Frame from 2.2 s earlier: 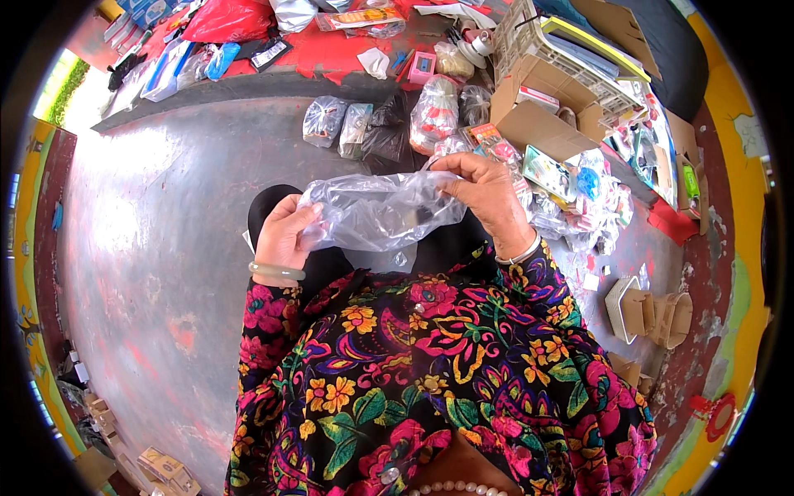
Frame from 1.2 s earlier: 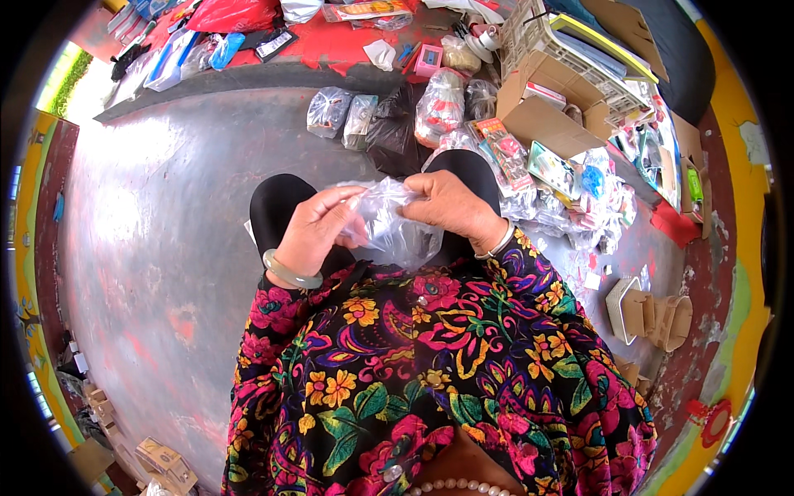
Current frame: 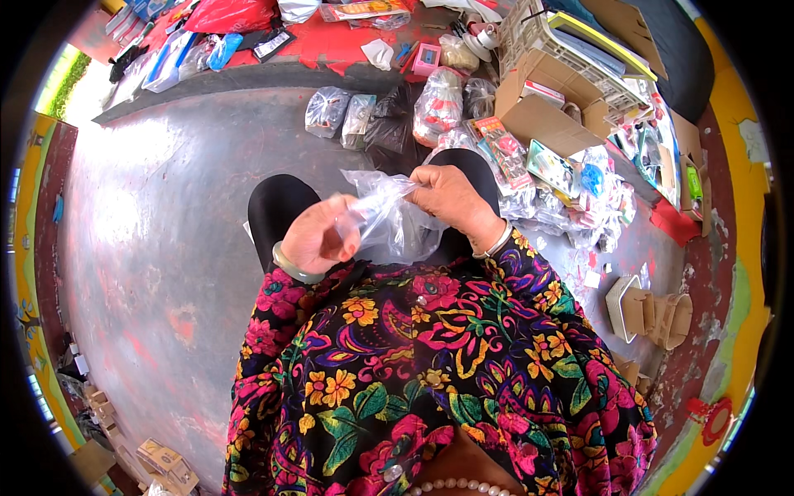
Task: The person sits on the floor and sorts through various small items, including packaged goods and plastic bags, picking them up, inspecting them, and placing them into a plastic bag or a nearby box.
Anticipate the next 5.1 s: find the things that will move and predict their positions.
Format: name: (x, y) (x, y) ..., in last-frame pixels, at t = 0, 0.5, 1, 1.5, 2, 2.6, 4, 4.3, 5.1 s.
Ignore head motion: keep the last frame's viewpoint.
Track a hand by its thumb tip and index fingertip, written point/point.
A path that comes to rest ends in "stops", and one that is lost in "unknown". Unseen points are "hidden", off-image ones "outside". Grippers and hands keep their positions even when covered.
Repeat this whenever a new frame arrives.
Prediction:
translucent plastic carrier bag: (392, 219) (375, 175) (374, 166) (386, 230) (374, 217) (380, 213) (378, 205) (367, 193) (376, 195)
long white and red carton: (543, 94) (543, 94) (543, 94) (543, 94) (543, 94) (528, 94) (513, 94) (429, 122) (316, 192)
left hand: (342, 202)/(355, 212) (289, 160)/(294, 172) (347, 231)/(344, 226) (282, 211)/(292, 231) (279, 189)/(295, 203) (302, 183)/(316, 197) (295, 183)/(307, 195) (292, 176)/(305, 172) (277, 197)/(301, 159)
right hand: (406, 195)/(412, 197) (450, 130)/(437, 126) (452, 218)/(445, 217) (472, 213)/(459, 206) (598, 113)/(597, 102) (548, 99)/(547, 96) (538, 123)/(489, 110) (446, 145)/(432, 136) (420, 158)/(408, 165)

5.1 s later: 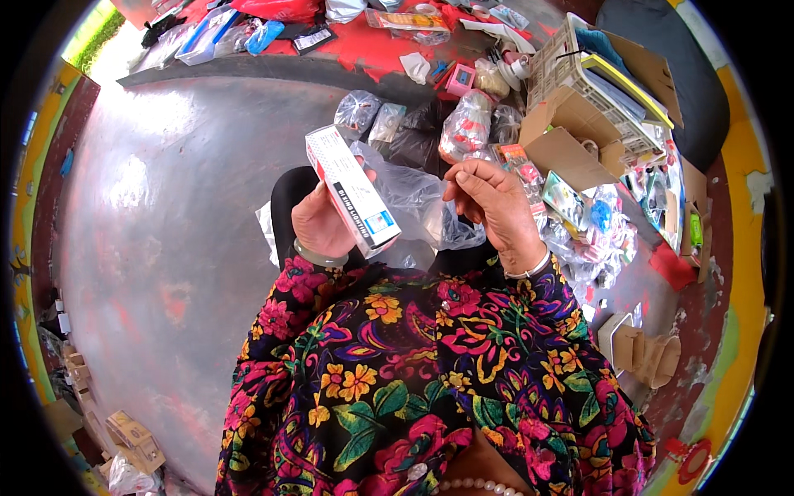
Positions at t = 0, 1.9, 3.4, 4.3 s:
translucent plastic carrier bag: (416, 202) (384, 193) (427, 232) (441, 204)
long white and red carton: (352, 190) (384, 188) (424, 247) (428, 231)
left hand: (316, 187)/(346, 154) (325, 183)/(354, 180) (300, 212)/(328, 212) (334, 169)/(358, 181)
right hand: (463, 173)/(450, 178) (422, 194)/(418, 188) (593, 161)/(581, 154) (597, 151)/(598, 156)

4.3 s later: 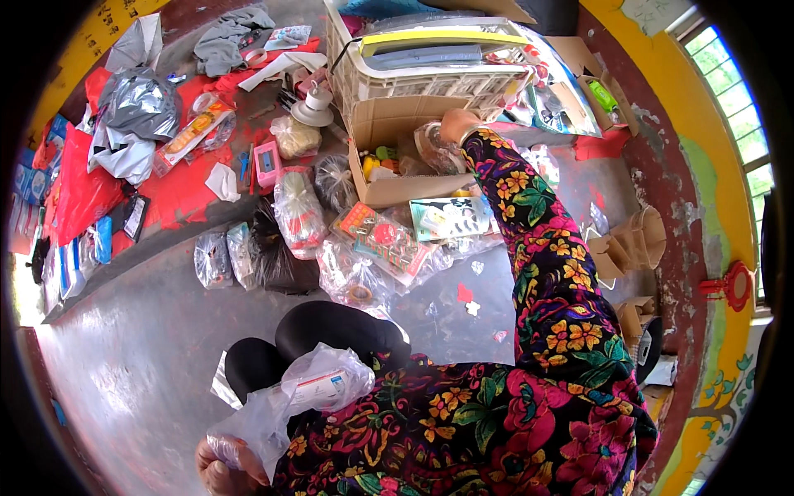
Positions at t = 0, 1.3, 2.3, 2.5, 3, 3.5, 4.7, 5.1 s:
translucent plastic carrier bag: (298, 397) (306, 411) (305, 411) (305, 410) (303, 409) (302, 410) (307, 418) (310, 423)
long white and red carton: (318, 386) (329, 401) (330, 401) (328, 402) (327, 401) (327, 401) (336, 407) (326, 417)
teal birdcage-shaped package: hidden (417, 220) (393, 216) (393, 214) (393, 214) (393, 214) (397, 216) (396, 240)
small clear packet with coiled item: (438, 146) (448, 217) (423, 211) (450, 203) (475, 191) stops
left hand: (213, 465)/(231, 442) (222, 461)/(241, 441) (218, 455)/(237, 438) (217, 451)/(237, 437) (218, 450)/(238, 435) (219, 450)/(240, 435) (221, 463)/(241, 445) (225, 470)/(239, 442)
right hand: (447, 128)/(452, 130) (452, 226)/(452, 231) (435, 220)/(436, 222) (466, 214)/(469, 218) (497, 189)/(498, 188) (486, 198)/(498, 186) (413, 253)/(401, 236) (411, 283)/(401, 264)

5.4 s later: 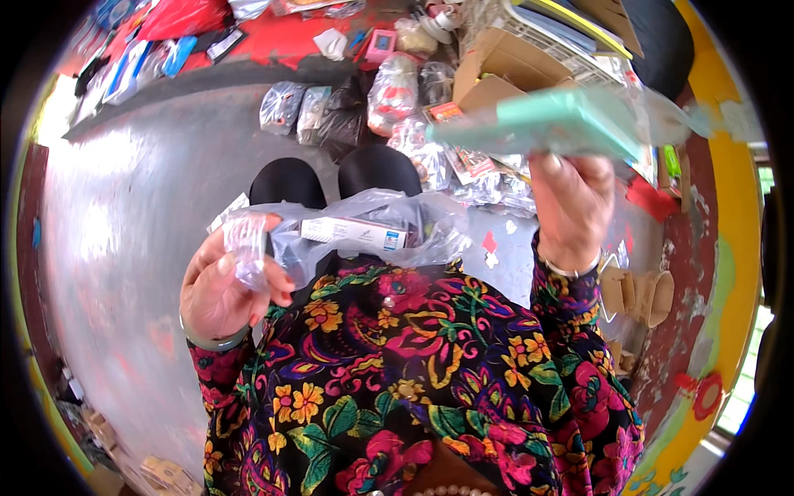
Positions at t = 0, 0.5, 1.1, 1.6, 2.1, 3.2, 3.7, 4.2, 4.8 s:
translucent plastic carrier bag: (347, 233) (308, 247) (296, 247) (323, 229) (331, 224) (316, 238) (318, 225) stops
long white and red carton: (354, 233) (326, 240) (303, 239) (353, 233) (346, 236) (346, 252) (339, 253) (332, 234) (323, 225)
teal birdcage-shaped package: (564, 124) (354, 231) (322, 221) (353, 220) (341, 222) (346, 224) (341, 208) (331, 203) (335, 238)
left hand: (216, 252)/(265, 218) (207, 267)/(251, 223) (198, 273)/(241, 225) (252, 289)/(267, 266) (226, 250)/(264, 237) (256, 284)/(284, 239) (259, 270)/(283, 229) (254, 263)/(280, 226) (260, 272)/(280, 228)
right hand: (541, 165)/(541, 134) (403, 237)/(386, 223) (349, 228)/(351, 210) (418, 211)/(388, 165) (399, 209)/(389, 199) (359, 207)/(358, 206) (370, 252)/(366, 240) (366, 236)/(356, 211) (356, 216)/(334, 197)

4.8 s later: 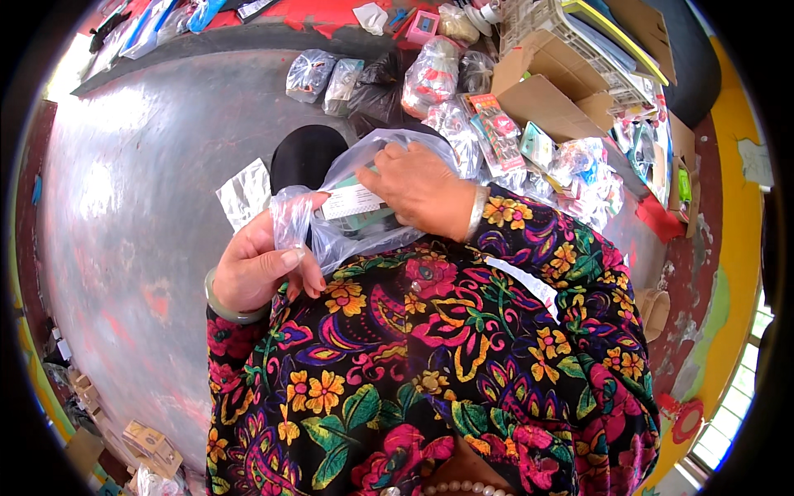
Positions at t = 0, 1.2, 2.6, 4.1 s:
translucent plastic carrier bag: (357, 205) (355, 219) (397, 194) (389, 222)
long white and red carton: (356, 201) (375, 232) (378, 218) (364, 254)
teal birdcage-shaped package: (370, 217) (360, 202) (393, 188) (383, 215)
left hand: (293, 248)/(315, 200) (266, 267)/(281, 276) (294, 197)/(316, 202) (279, 238)/(299, 234)
right hand: (392, 196)/(371, 173) (437, 240)/(443, 225) (533, 104)/(525, 84) (575, 111)/(574, 111)

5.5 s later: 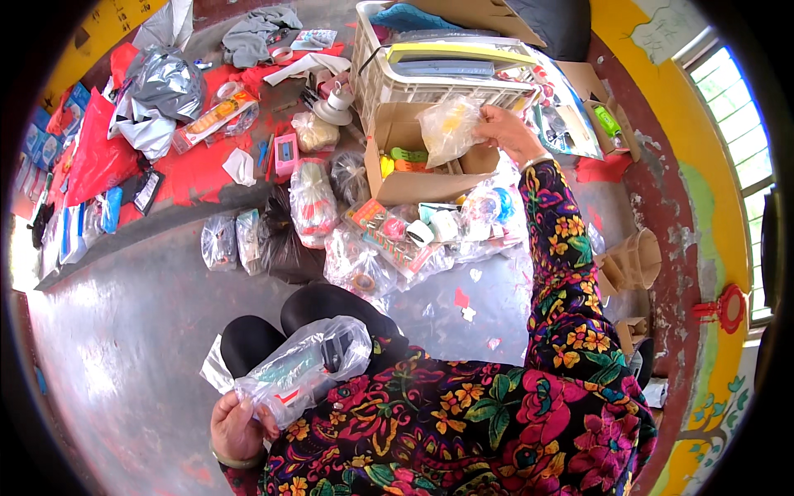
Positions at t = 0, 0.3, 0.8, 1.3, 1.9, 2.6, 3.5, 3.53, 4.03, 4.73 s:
translucent plastic carrier bag: (305, 368) (306, 365) (307, 378) (301, 371) (290, 380) (288, 389) (301, 381) (302, 380) (294, 374) (283, 365)
long white and red carton: (298, 397) (300, 391) hidden hidden hidden hidden hidden hidden hidden (289, 381)
teal birdcage-shaped package: (295, 366) (294, 362) hidden hidden hidden hidden hidden hidden hidden (269, 367)
zip bag of clear and yellow pieces: (449, 129) (411, 146) (263, 329) (252, 329) (246, 336) (247, 341) (266, 337) (266, 335) (278, 334) (309, 257)
left hand: (239, 402)/(245, 394) (245, 389)/(256, 384) (253, 375)/(252, 322) (257, 362)/(239, 321) (250, 374)/(235, 324) (231, 368)/(239, 321) (249, 356)/(251, 320) (248, 354)/(252, 321) (244, 346)/(258, 325) (235, 393)/(247, 364)
right hand: (477, 131)/(472, 122) (457, 152)/(445, 126) (318, 313)/(297, 290) (308, 329)/(274, 281) (285, 348)/(260, 306) (302, 341)/(266, 352) (286, 316)/(274, 297) (286, 316)/(275, 297) (291, 305)/(284, 304) (353, 264)/(329, 237)

